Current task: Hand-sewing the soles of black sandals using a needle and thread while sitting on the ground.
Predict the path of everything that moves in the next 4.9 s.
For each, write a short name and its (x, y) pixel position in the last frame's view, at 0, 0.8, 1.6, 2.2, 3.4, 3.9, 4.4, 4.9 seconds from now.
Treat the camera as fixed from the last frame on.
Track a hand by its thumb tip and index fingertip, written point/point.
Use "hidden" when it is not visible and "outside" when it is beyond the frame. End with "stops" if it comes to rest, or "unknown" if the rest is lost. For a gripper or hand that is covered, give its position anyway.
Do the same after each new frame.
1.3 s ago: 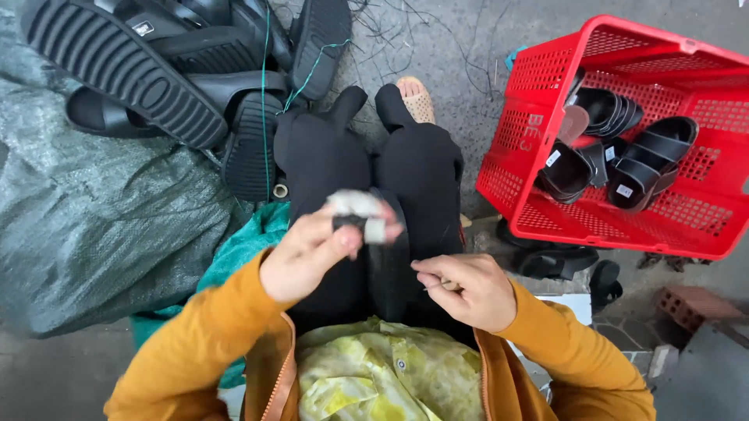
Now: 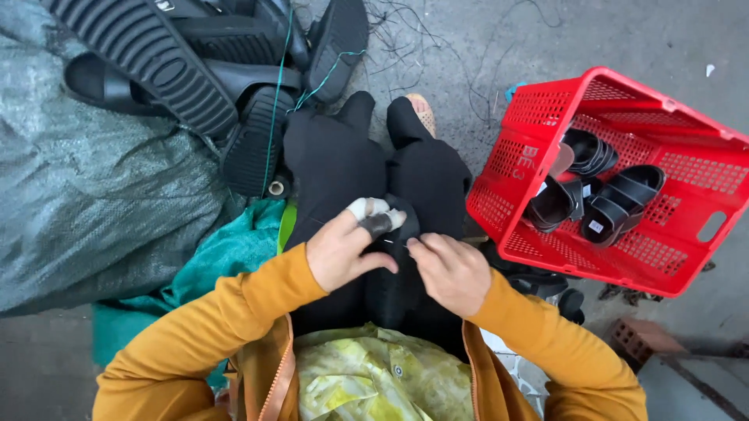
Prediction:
black sandal: (396, 260) (383, 257) (401, 249) (424, 265) (399, 263) (402, 264) (405, 255) (399, 257)
sewing awl with wooden handle: (417, 244) (411, 249) (435, 269) (453, 267) (417, 247) (431, 254) (434, 253) (438, 250)
left hand: (405, 265)/(396, 212) (398, 276)/(371, 246) (409, 274)/(401, 267) (412, 282)/(384, 253) (401, 265)/(387, 225) (389, 260)/(375, 249) (400, 292)/(404, 274) (396, 268)/(391, 225)
right hand: (413, 254)/(409, 239) (409, 255)/(402, 237) (453, 266)/(431, 256) (447, 282)/(447, 240) (419, 254)/(407, 238) (433, 263)/(421, 250) (442, 264)/(423, 254) (421, 264)/(421, 223)

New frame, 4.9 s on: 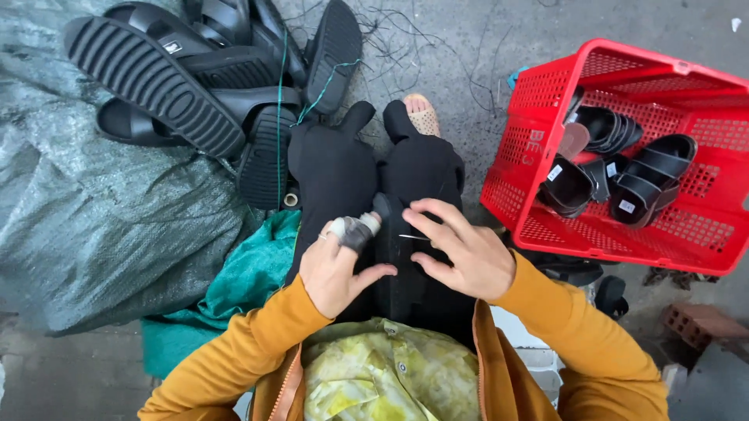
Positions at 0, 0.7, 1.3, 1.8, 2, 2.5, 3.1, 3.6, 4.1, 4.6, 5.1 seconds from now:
sewing awl with wooden handle: (431, 241) (526, 230) (449, 271) (441, 240) (429, 243) (417, 247) (435, 247) (417, 267) (415, 292) (426, 257) (439, 242)
left hand: (394, 262)/(380, 220) (397, 276)/(395, 254) (358, 158)/(383, 179) (373, 230)/(365, 195) (393, 258)/(380, 220) (397, 265)/(384, 226) (387, 258)/(382, 233) (401, 261)/(395, 238) (390, 259)/(384, 240) (381, 254)/(375, 236) (378, 249)/(373, 237)
right hand: (418, 256)/(409, 216) (512, 228)/(495, 213) (422, 256)/(410, 256) (435, 244)/(406, 229) (426, 247)/(402, 230) (414, 255)/(402, 241) (428, 258)/(409, 239) (419, 275)/(410, 273) (412, 286)/(412, 293) (424, 244)/(413, 237) (421, 243)/(420, 246)

